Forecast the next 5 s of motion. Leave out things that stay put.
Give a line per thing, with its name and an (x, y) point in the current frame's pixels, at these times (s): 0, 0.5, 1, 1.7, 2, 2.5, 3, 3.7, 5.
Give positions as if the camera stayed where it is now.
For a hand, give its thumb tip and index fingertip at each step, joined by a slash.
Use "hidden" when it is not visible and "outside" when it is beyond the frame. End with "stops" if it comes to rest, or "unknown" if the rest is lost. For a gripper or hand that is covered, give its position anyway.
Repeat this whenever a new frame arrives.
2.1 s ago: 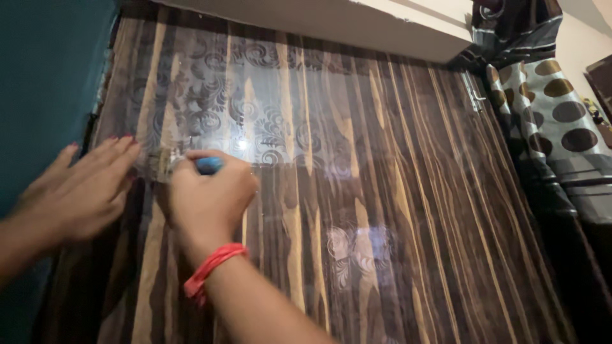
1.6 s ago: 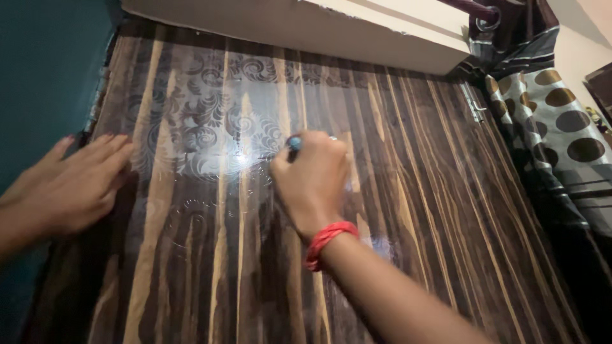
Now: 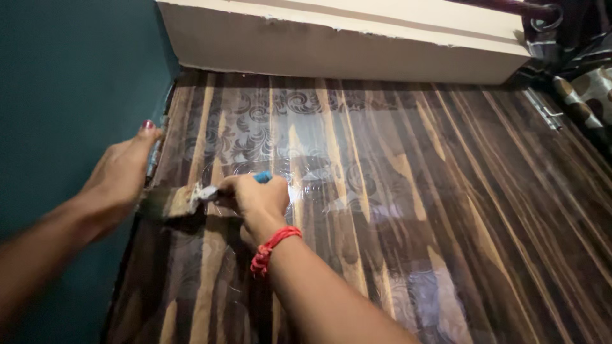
paintbrush with blue-tipped handle: (208, 194) (213, 165) (256, 114) (293, 152) (257, 138) (319, 178) (331, 167) (453, 139) (394, 202)
left hand: (144, 128)/(164, 137) (167, 173)/(163, 153) (177, 192)/(172, 168) (180, 189)/(186, 161) (187, 196)/(193, 166) (209, 197)/(207, 169) (262, 199)/(257, 170) (299, 213)/(299, 177) (258, 208)/(256, 182)
right hand: (230, 178)/(238, 178) (237, 156)/(236, 164) (261, 120)/(268, 118) (306, 127)/(313, 134) (258, 140)/(262, 141) (340, 161)/(343, 169) (327, 167)/(323, 160) (453, 143)/(455, 148) (406, 197)/(402, 190)

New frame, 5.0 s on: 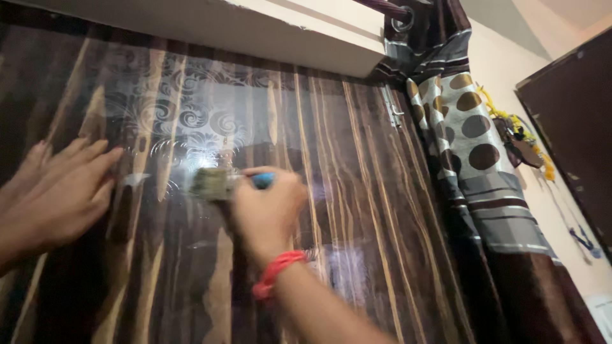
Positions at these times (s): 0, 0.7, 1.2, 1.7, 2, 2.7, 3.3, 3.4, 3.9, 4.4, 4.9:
paintbrush with blue-tipped handle: (234, 183) (217, 152) (358, 124) (360, 134) (428, 119) (385, 158) (392, 162) (380, 158) (483, 148) (413, 136) (434, 95)
left hand: (106, 179)/(109, 149) (159, 168)/(158, 141) (219, 159)/(212, 131) (260, 151)/(253, 129) (287, 154)/(282, 133) (297, 171)/(292, 152) (314, 177)/(311, 150) (310, 167)/(304, 141) (314, 171)/(310, 144) (315, 152)/(308, 132) (313, 148)/(307, 126)
right hand: (246, 178)/(246, 171) (226, 146)/(224, 141) (366, 124)/(363, 124) (381, 119)/(377, 128) (444, 100)/(444, 109) (404, 146)/(399, 149) (396, 158)/(394, 155) (387, 153)/(384, 152) (477, 147)/(476, 149) (435, 119)/(433, 128) (428, 103)/(433, 100)

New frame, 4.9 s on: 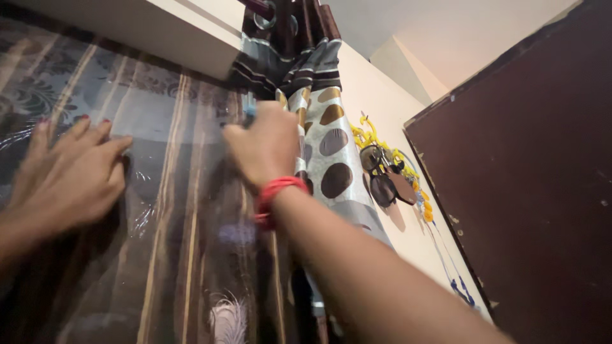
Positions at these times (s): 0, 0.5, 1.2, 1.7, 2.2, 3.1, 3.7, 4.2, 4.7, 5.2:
paintbrush with blue-tipped handle: (248, 120) (276, 142) (310, 123) (523, 230) outside outside outside outside (383, 181) (172, 87)
left hand: (113, 166)/(119, 137) (132, 149)/(141, 125) (315, 184)/(308, 151) (496, 291)/(455, 275) outside unknown
right hand: (236, 128)/(250, 127) (294, 120)/(302, 129) (308, 127)/(309, 127) (525, 247)/(531, 243) outside outside outside outside (370, 190)/(379, 176) (185, 65)/(186, 64)

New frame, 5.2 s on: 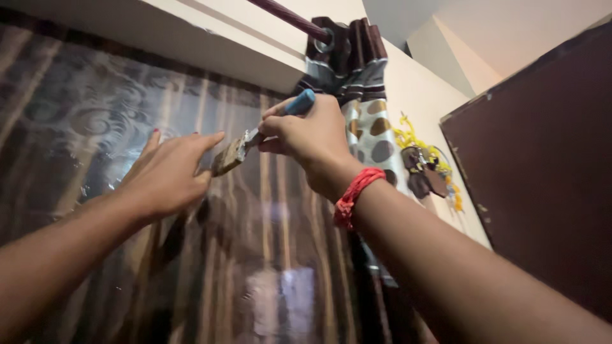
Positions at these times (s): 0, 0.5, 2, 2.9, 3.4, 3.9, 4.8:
paintbrush with blue-tipped handle: (256, 136) (183, 118) (99, 68) outside outside outside outside
left hand: (205, 172)/(218, 131) (126, 144)/(148, 123) outside outside outside outside outside
right hand: (264, 122)/(264, 121) (188, 107)/(190, 108) (104, 53)/(102, 57) outside outside outside outside

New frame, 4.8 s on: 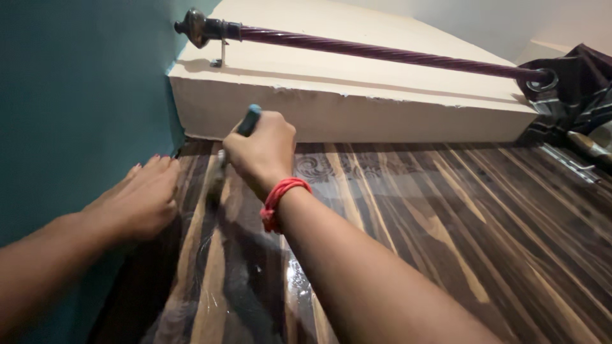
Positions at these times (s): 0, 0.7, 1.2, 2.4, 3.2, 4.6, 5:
paintbrush with blue-tipped handle: (230, 148) (226, 156) (255, 82) (280, 115) (343, 130) (337, 151) (397, 129)
left hand: (167, 194)/(175, 161) (177, 193)/(184, 154) (183, 169)/(188, 150) (175, 165)/(188, 143) (228, 176)/(233, 148) (246, 186)/(253, 160) (263, 190)/(265, 169)
right hand: (238, 137)/(241, 144) (232, 147)/(239, 146) (258, 94)/(264, 82) (285, 94)/(298, 99) (357, 112)/(359, 116) (354, 129)/(355, 136) (396, 113)/(399, 108)

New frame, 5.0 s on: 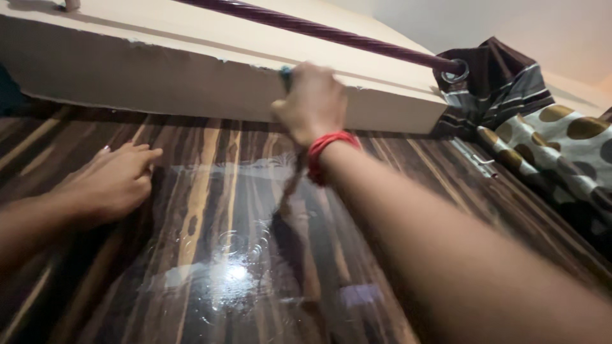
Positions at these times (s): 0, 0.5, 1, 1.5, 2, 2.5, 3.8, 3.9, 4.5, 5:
paintbrush with blue-tipped handle: (292, 119) (253, 140) (235, 134) (341, 140) (260, 142) (361, 137) (336, 147) (369, 146) (327, 143) (393, 121)
left hand: (141, 177)/(154, 153) (143, 191)/(160, 161) (159, 192)/(167, 161) (191, 189)/(196, 168) (205, 189)/(212, 163) (224, 179)/(228, 159) (251, 181)/(257, 158) (253, 179)/(261, 158) (278, 176)/(275, 156) (277, 181)/(278, 159)
right hand: (289, 102)/(295, 97) (268, 122)/(272, 130) (240, 131)/(240, 138) (350, 118)/(350, 122) (264, 138)/(265, 136) (364, 133)/(356, 131) (349, 131)/(347, 137) (378, 134)/(381, 137) (335, 133)/(332, 136) (399, 129)/(396, 125)

